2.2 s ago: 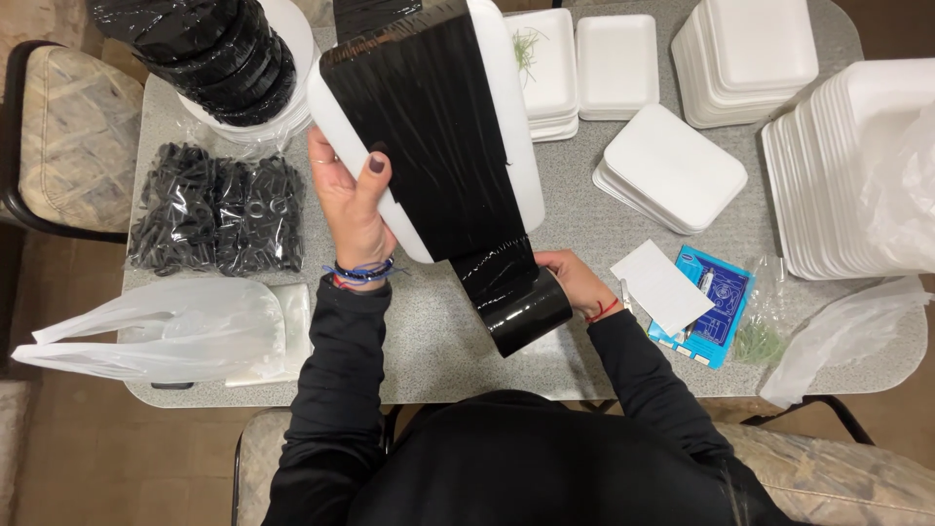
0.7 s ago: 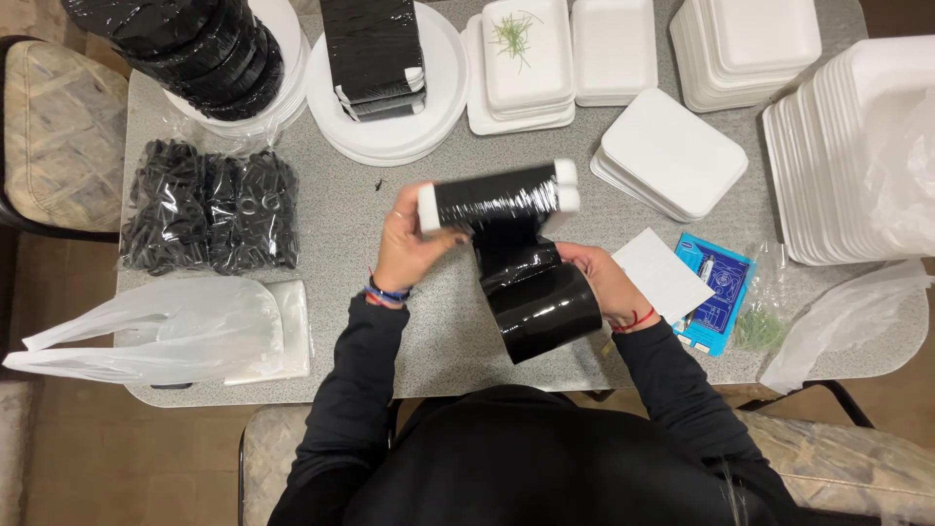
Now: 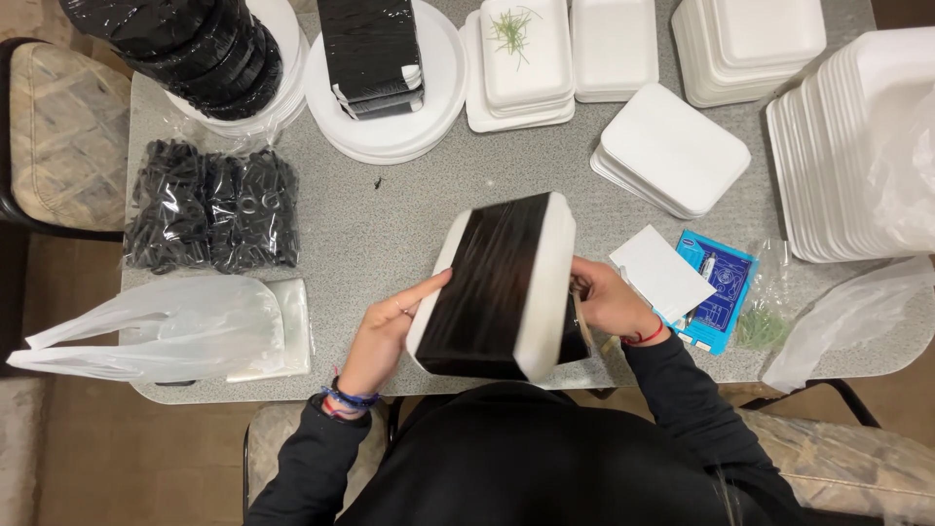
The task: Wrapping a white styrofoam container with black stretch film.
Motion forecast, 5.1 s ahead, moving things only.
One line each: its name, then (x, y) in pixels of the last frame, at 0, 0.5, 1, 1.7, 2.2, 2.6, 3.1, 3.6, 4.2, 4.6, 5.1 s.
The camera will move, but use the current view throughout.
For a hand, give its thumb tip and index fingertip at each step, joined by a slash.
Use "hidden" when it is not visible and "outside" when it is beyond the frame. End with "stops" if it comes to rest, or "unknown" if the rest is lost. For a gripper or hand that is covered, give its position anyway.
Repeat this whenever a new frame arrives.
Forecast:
white styrofoam container with black film band: (494, 286) (498, 291) (513, 275) (511, 212) (492, 138) (474, 116) (459, 109) (478, 133) (495, 234) (513, 273) (490, 292)
roll of black stretch film: (571, 330) (568, 327) hidden hidden (508, 327) (507, 320) (515, 332) (523, 333) (531, 319) hidden hidden
left hand: (423, 317)/(445, 277) (446, 323)/(449, 278) (449, 297)/(462, 263) (434, 271)/(437, 208) (424, 217)/(416, 158) (423, 189)/(404, 138) (423, 178)/(396, 128) (447, 200)/(419, 154) (470, 285)/(456, 246) (471, 297)/(480, 255) (420, 287)/(437, 257)
right hand: (552, 310)/(537, 274) (550, 311)/(537, 272) (555, 272)/(554, 243) (539, 276)/(541, 223) (523, 290)/(521, 242) (517, 293)/(510, 274) (519, 303)/(508, 266) (524, 303)/(511, 267) (535, 295)/(522, 268) (551, 269)/(538, 247) (525, 291)/(521, 259)

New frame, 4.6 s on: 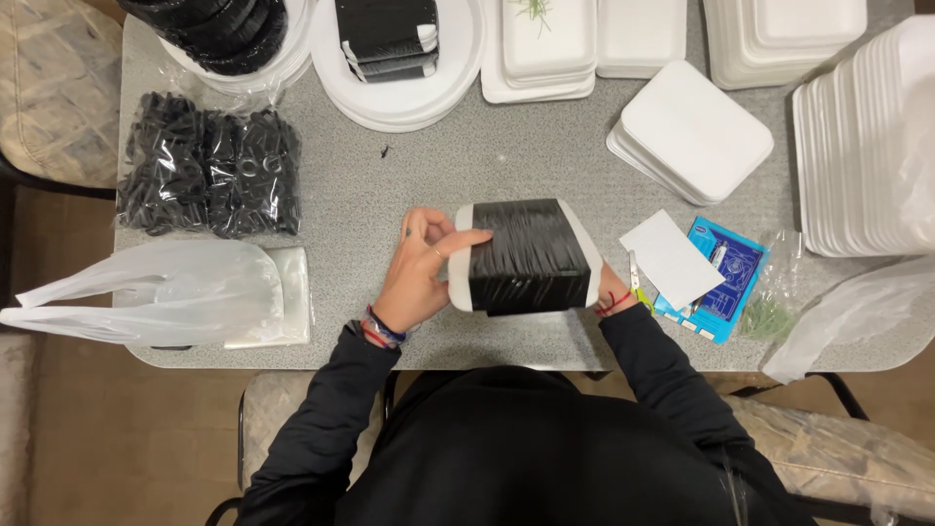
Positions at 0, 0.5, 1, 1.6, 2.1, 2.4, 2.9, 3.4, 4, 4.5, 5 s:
white styrofoam container with black film band: (523, 257) (495, 274) (485, 278) (495, 288) (482, 287) (491, 264) (462, 258) (444, 208) (441, 232) (451, 245) (457, 254)
roll of black stretch film: hidden hidden hidden (571, 263) (560, 279) (568, 255) (572, 263) (564, 292) (579, 269) (571, 244) (566, 240)
left hand: (478, 279)/(489, 237) (424, 266)/(442, 235) (485, 207)/(483, 174) (520, 231)/(515, 190) (480, 249)/(500, 201) (479, 242)/(497, 182) (424, 252)/(439, 184) (396, 170)/(397, 129) (406, 202)/(405, 201) (419, 226)/(417, 228) (429, 242)/(397, 250)
right hand: (558, 249)/(546, 225) (530, 271)/(527, 237) (521, 266)/(510, 237) (531, 264)/(524, 232) (524, 271)/(503, 233) (534, 251)/(517, 216) (571, 258)/(540, 229) (578, 278)/(552, 255) (569, 245)/(544, 243) (562, 231)/(552, 235) (571, 226)/(564, 229)

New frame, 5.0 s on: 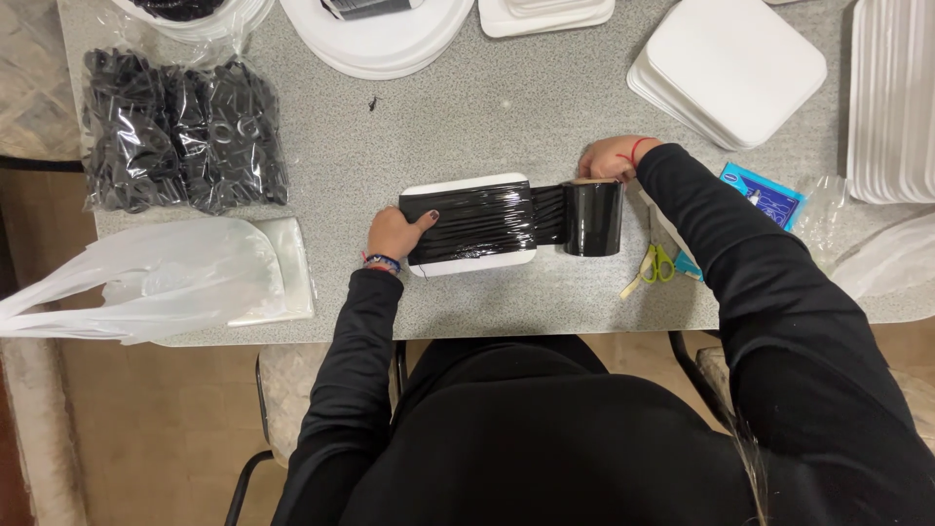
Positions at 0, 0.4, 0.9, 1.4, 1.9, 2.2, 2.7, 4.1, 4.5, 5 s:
roll of black stretch film: (592, 218) (587, 217) (581, 211) (584, 209) (613, 193) stops
small yellow-green scissors: (654, 257) (654, 257) (654, 257) (654, 257) (654, 257) (664, 244) (661, 244) (601, 273) (601, 273) (604, 284)
left hand: (436, 216)/(401, 224) (438, 217)/(406, 218) (503, 234)/(525, 218) (551, 231)/(594, 223) (552, 218)/(603, 227) (557, 205)/(613, 225) (565, 176)/(623, 208) (568, 187)/(615, 212) (571, 197)/(615, 213) (565, 191)/(613, 214)
right hand: (596, 189)/(587, 190) (610, 198)/(600, 201) (600, 178)/(592, 190) (592, 164)/(590, 159) (629, 156)/(646, 154) (645, 257)/(666, 254) (661, 250)/(673, 248) (580, 265)/(585, 294) (579, 264)/(588, 295) (582, 275)/(588, 308)

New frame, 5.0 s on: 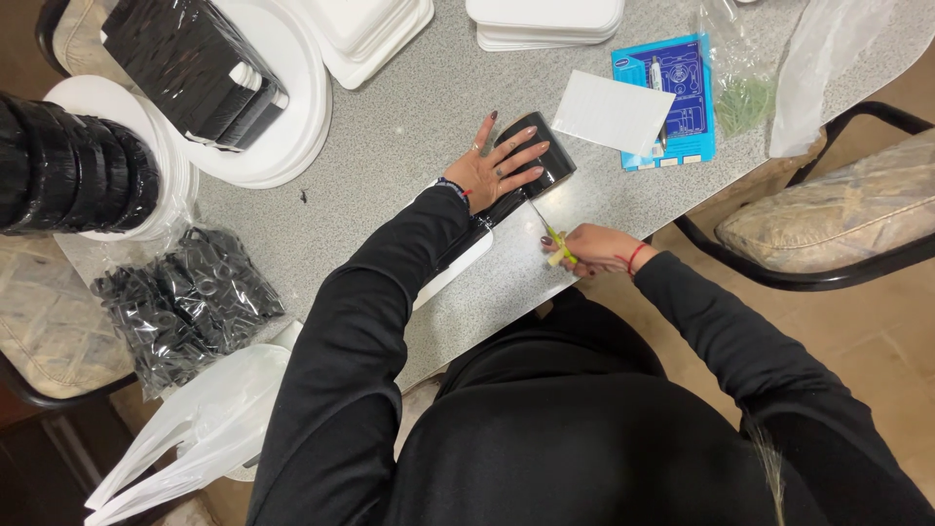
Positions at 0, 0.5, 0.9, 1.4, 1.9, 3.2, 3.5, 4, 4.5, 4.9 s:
small yellow-green scissors: (554, 237) (549, 226) (553, 227) (546, 221) (550, 218) (548, 196) (551, 202) (550, 196) (542, 196) (607, 228)
left hand: (485, 177)/(540, 170) (492, 178)/(544, 170) (490, 174)/(546, 168) (491, 174)/(545, 169) (490, 174)/(546, 168) (479, 224)/(565, 163) (473, 225)/(561, 160) (473, 222)/(560, 158) (472, 228)/(563, 163) (462, 229)/(549, 167)
right hand: (540, 240)/(568, 266) (533, 224)/(554, 249) (540, 233)/(560, 253) (528, 222)/(557, 245) (532, 216)/(559, 235) (533, 190)/(559, 208) (534, 203)/(562, 223) (537, 197)/(555, 217) (526, 194)/(555, 210) (598, 246)/(625, 244)

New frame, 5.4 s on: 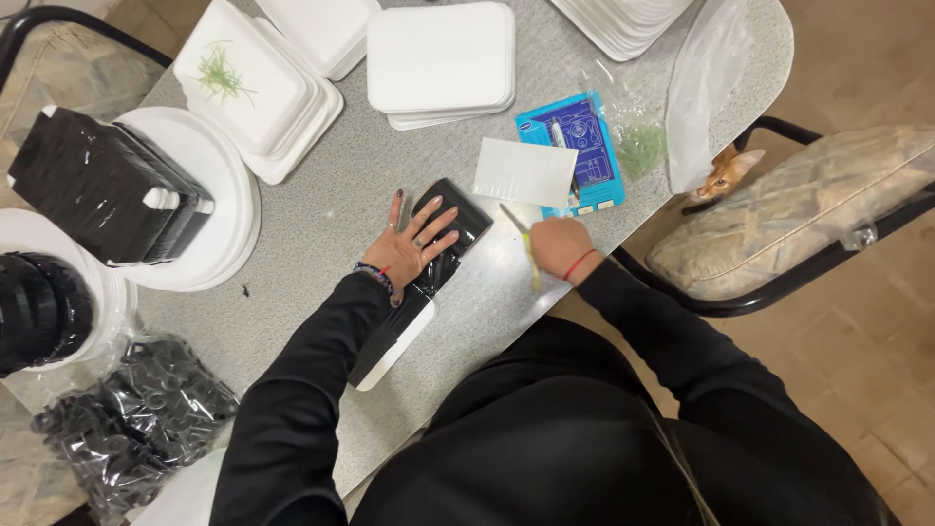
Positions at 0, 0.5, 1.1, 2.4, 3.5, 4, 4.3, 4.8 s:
roll of black stretch film: (453, 218) (453, 218) (432, 235) (446, 224) (449, 189) stops
left hand: (392, 307)/(458, 232) (400, 296)/(461, 235) (389, 296)/(449, 240) (429, 282)/(439, 262) (421, 299)/(436, 271) (422, 295)/(430, 276) (407, 312)/(422, 278) (405, 315)/(410, 280)
right hand: (540, 243)/(546, 244) (527, 247)/(532, 239) (449, 274)/(445, 201) (464, 255)/(452, 192) (448, 245)/(438, 215) (434, 241)/(434, 242) (433, 239)/(433, 239) (431, 232)/(439, 239)

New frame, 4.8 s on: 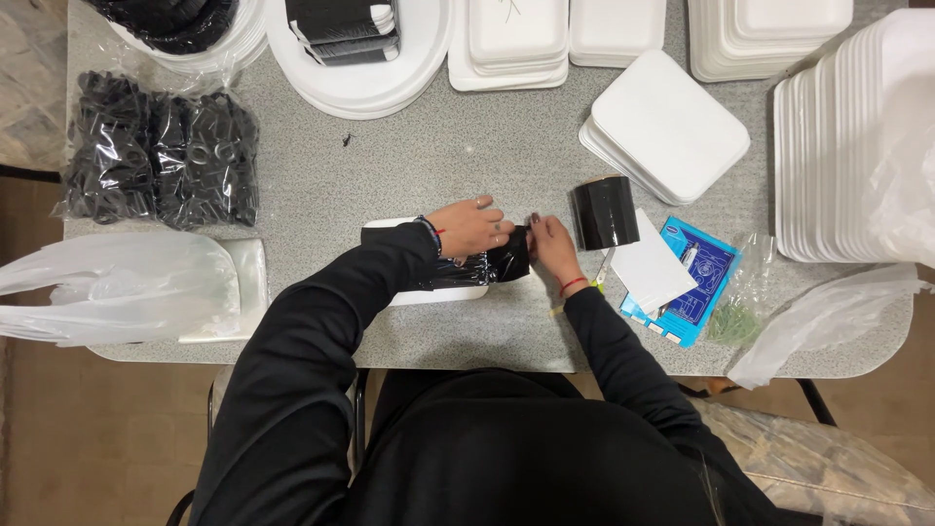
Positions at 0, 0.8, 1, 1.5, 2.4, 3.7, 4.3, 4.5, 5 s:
white styrofoam container with black film band: (425, 262) (425, 262) (425, 262) (425, 262) (425, 262) (425, 262) (428, 245) (439, 226) (463, 243)
left hand: (463, 261)/(497, 241) (457, 268)/(461, 236) (459, 270)/(462, 236) (460, 271)/(462, 238) (403, 232)/(423, 213) (401, 230)/(409, 207) (376, 261)/(354, 229) (363, 250)/(371, 217) (440, 264)/(435, 240)
right hand: (533, 219)/(531, 230) (519, 218)/(521, 233) (515, 219)/(512, 234) (477, 225)/(482, 234) (428, 282)/(431, 275) (463, 295)/(445, 278) (500, 272)/(508, 242) (507, 277)/(519, 237) (587, 235)/(625, 210)

